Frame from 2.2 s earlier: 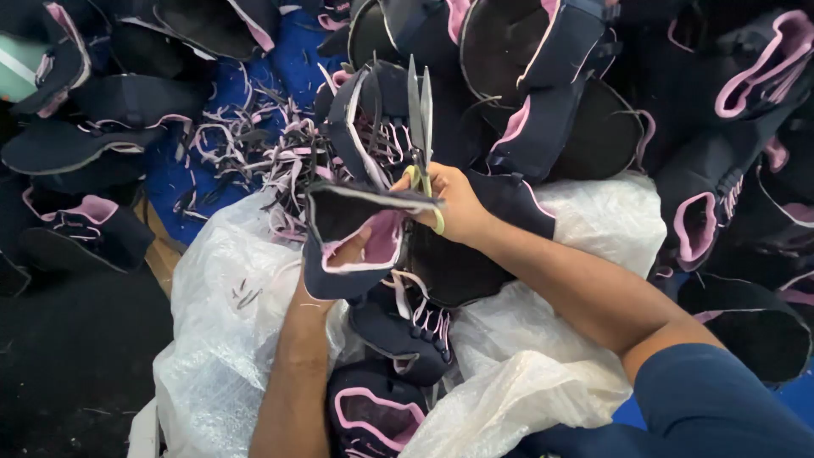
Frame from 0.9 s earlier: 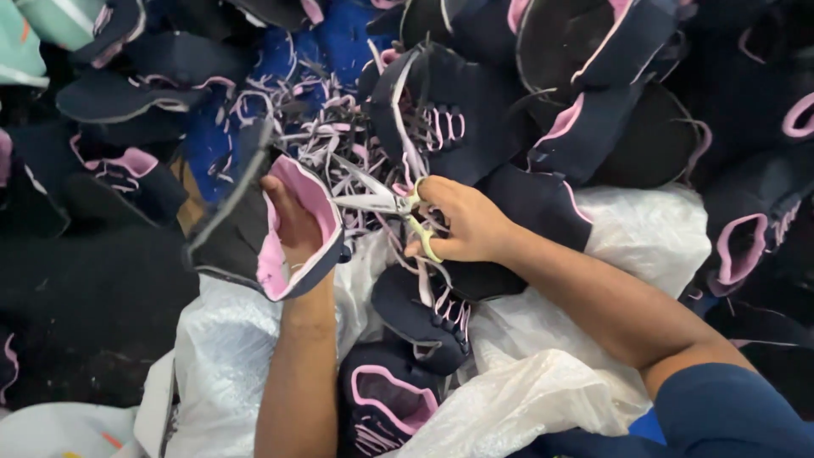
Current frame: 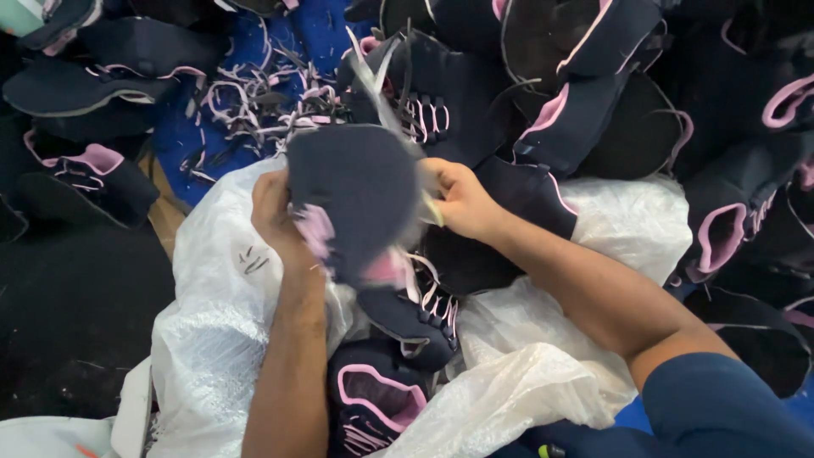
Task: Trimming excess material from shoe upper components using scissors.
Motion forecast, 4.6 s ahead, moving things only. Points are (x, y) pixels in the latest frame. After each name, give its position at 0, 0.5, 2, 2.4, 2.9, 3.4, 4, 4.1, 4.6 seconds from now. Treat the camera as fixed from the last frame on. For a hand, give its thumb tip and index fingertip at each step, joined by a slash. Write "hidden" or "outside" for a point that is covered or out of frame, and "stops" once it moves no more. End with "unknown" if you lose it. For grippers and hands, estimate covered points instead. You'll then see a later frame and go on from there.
scissors with pale yellow handles: (404, 150) (388, 174) (371, 214) (378, 212) (378, 205) (380, 207) (378, 203) (378, 206) (387, 202)
navy shoe upper with pink lining: (354, 204) (371, 227) (266, 182) (258, 183) (287, 185) (289, 185) (296, 189) (304, 192) (321, 190)
left hand: (273, 183)/(301, 179) (307, 185)/(308, 172) (232, 163)/(209, 157) (230, 166)/(206, 164) (265, 164)/(237, 156) (260, 163)/(242, 158) (279, 161)/(259, 154) (287, 166)/(270, 156) (306, 170)/(286, 162)
right hand: (409, 205)/(401, 183) (408, 232)/(400, 218) (412, 258)/(392, 246) (402, 260)/(405, 249) (406, 250)/(393, 239) (396, 250)/(404, 241) (389, 243)/(397, 236) (389, 248)/(381, 233) (396, 245)/(389, 233)

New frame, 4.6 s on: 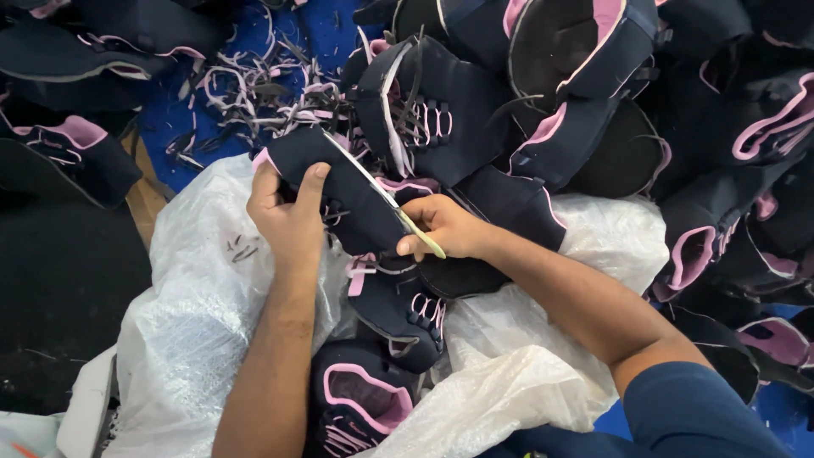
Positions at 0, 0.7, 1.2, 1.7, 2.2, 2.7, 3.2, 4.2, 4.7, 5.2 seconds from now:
scissors with pale yellow handles: (396, 207) (394, 204) (398, 208) (397, 208) (406, 202) (404, 201) (402, 196) (410, 198) (398, 210) (402, 190)
navy shoe upper with pink lining: (337, 188) (344, 186) (349, 189) (349, 190) (292, 156) (315, 158) (325, 161) (298, 217) (310, 207) (326, 137)
left hand: (324, 166)/(305, 157) (338, 169)/(316, 156) (338, 171)/(318, 158) (335, 171)/(313, 158) (351, 184)/(318, 175) (358, 187)/(334, 177) (367, 182)/(346, 167) (249, 179)/(249, 174) (280, 172)/(278, 162) (326, 165)/(300, 143)
right hand: (402, 250)/(394, 238) (404, 252)/(389, 231) (407, 253)/(388, 235) (402, 255)/(397, 245) (427, 229)/(437, 213) (405, 248)/(433, 219) (404, 245)/(431, 225) (417, 264)/(420, 231) (403, 248)/(424, 225) (404, 230)/(425, 215)

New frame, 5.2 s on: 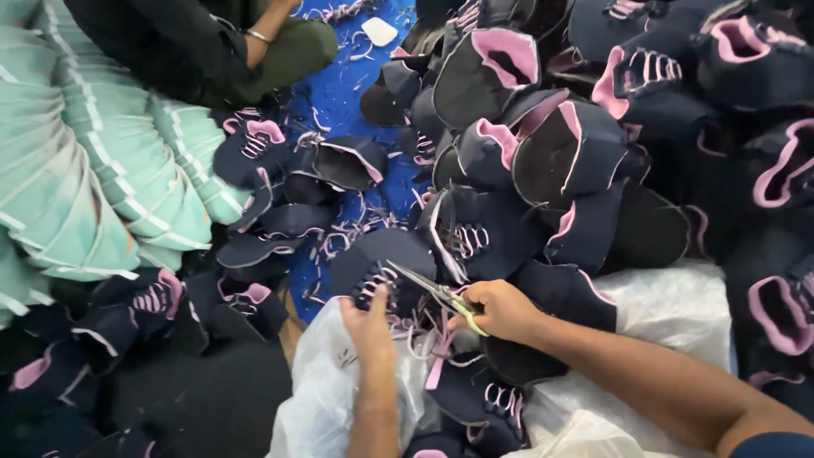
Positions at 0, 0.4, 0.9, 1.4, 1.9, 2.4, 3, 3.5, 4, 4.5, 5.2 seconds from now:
scissors with pale yellow handles: (444, 295) (441, 299) (440, 310) (438, 309) (432, 306) (445, 302) (439, 304) (440, 308) (446, 312) (451, 282) (453, 281)
navy shoe upper with pink lining: (379, 267) (372, 266) (378, 278) (377, 277) (356, 274) (358, 292) (370, 287) (373, 300) (383, 312) (351, 286) (388, 267)
left hand: (382, 288)/(362, 276) (392, 287)/(357, 282) (387, 294)/(361, 288) (383, 294)/(359, 288) (355, 294)/(337, 291) (322, 309)/(317, 293) (341, 304)/(336, 289) (337, 299)/(334, 289) (353, 299)/(342, 287) (323, 300)/(318, 286) (393, 302)/(374, 284)
right hand: (452, 329)/(470, 312) (447, 332)/(465, 315) (450, 345)/(470, 327) (449, 343)/(469, 324) (445, 340)/(465, 320) (465, 335)/(454, 334) (469, 343)/(461, 346) (469, 345)/(457, 349) (466, 349)/(468, 349) (450, 318)/(462, 323) (474, 324)/(461, 330)

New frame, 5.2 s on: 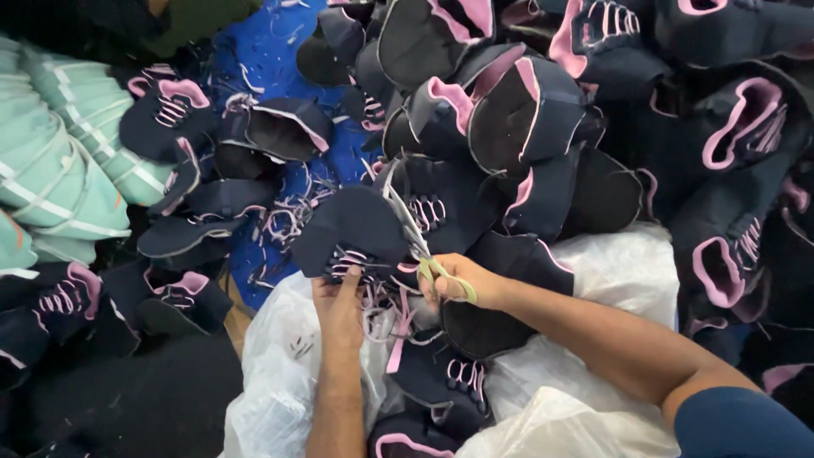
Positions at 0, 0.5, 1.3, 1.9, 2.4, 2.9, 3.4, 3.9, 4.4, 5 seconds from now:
scissors with pale yellow handles: (418, 244) (426, 240) (417, 249) (418, 244) (453, 223) (415, 248) (435, 246) (437, 231) (415, 262) (421, 266)
navy shoe upper with pink lining: (350, 234) (332, 230) (344, 231) (344, 231) (336, 239) (334, 239) (372, 250) (386, 246) (402, 284) (399, 283)
left hand: (357, 270)/(335, 253) (338, 265)/(317, 250) (351, 262)/(332, 249) (350, 263)/(331, 250) (342, 266)/(324, 256) (334, 262)/(319, 256) (364, 278)/(349, 256) (385, 275)/(378, 269) (402, 285)/(368, 253) (418, 292)/(361, 249)
right hand: (441, 286)/(428, 293) (430, 273)/(437, 280) (436, 285)/(433, 291) (420, 281)/(431, 284) (440, 257)/(442, 260) (417, 281)/(431, 282) (415, 298)/(428, 255) (418, 268)/(418, 255) (415, 304)/(423, 294) (423, 301)/(416, 292)

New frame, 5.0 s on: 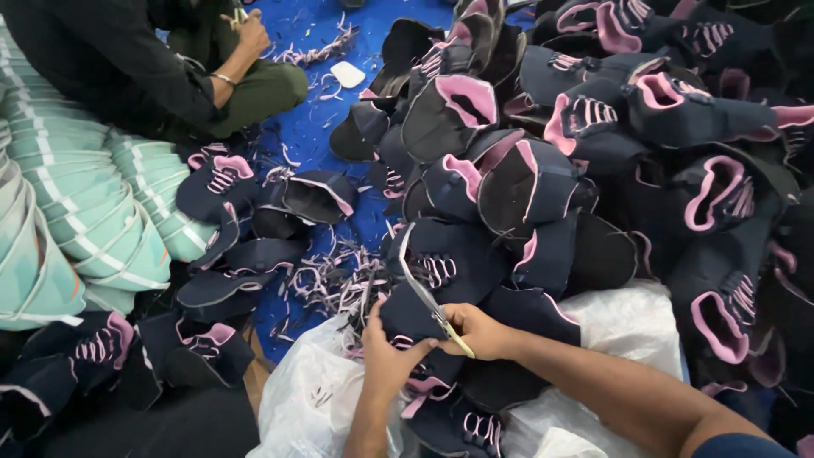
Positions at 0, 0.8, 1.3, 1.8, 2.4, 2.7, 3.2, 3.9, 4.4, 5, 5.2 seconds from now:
scissors with pale yellow handles: (439, 316) (430, 322) (430, 327) (426, 328) (429, 320) (425, 328) (427, 326) (434, 302) (426, 312) (463, 277) (463, 279)
navy shoe upper with pink lining: (417, 331) (323, 331) (371, 326) (364, 325) (364, 324) (367, 324) (369, 325) (321, 313) (324, 315) (407, 315) (396, 316)
left hand: (435, 340)/(383, 296) (323, 324)/(310, 312) (373, 324)/(365, 309) (361, 317)/(356, 307) (360, 317)/(354, 310) (365, 321)/(358, 309) (367, 320)/(361, 310) (355, 325)/(341, 324) (364, 331)/(353, 338) (387, 359)/(322, 305) (353, 341)/(373, 320)
right hand: (441, 349)/(434, 340) (439, 362)/(438, 351) (438, 365)/(416, 348) (436, 368)/(432, 353) (432, 355)/(442, 354) (434, 361)/(422, 350) (434, 360)/(429, 348) (430, 336)/(438, 338) (429, 349)/(449, 331) (445, 320)/(437, 305) (442, 328)/(447, 318)

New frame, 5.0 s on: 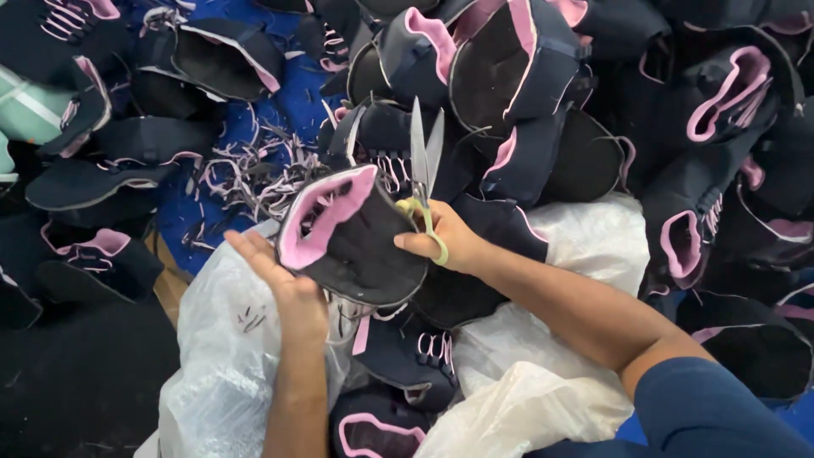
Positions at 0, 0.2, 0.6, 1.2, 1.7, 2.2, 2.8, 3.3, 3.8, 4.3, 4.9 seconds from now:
scissors with pale yellow handles: (421, 188) (420, 191) (393, 218) (365, 230) (367, 227) (386, 227) (364, 236) (389, 199) (378, 196) (365, 216) (379, 224)
navy shoe upper with pink lining: (354, 238) (340, 235) (278, 237) (239, 252) (257, 252) (265, 233) (274, 223) (266, 231) (256, 229) (249, 233) (277, 224)
left hand: (331, 297)/(238, 233) (288, 268)/(313, 238) (261, 266)/(276, 230) (241, 288)/(243, 248) (261, 268)/(263, 234) (272, 253)/(257, 231) (285, 242)/(263, 226) (273, 248)/(259, 234) (266, 251)/(254, 234) (263, 253)/(248, 228) (279, 244)/(277, 221)
right hand: (399, 240)/(389, 221) (396, 248)/(401, 237) (382, 273)/(376, 225) (380, 270)/(394, 234) (397, 250)/(393, 238) (393, 248)/(413, 238) (394, 251)/(395, 240) (390, 233)/(392, 227) (390, 228)/(398, 214) (397, 245)/(395, 227) (400, 257)/(398, 247)

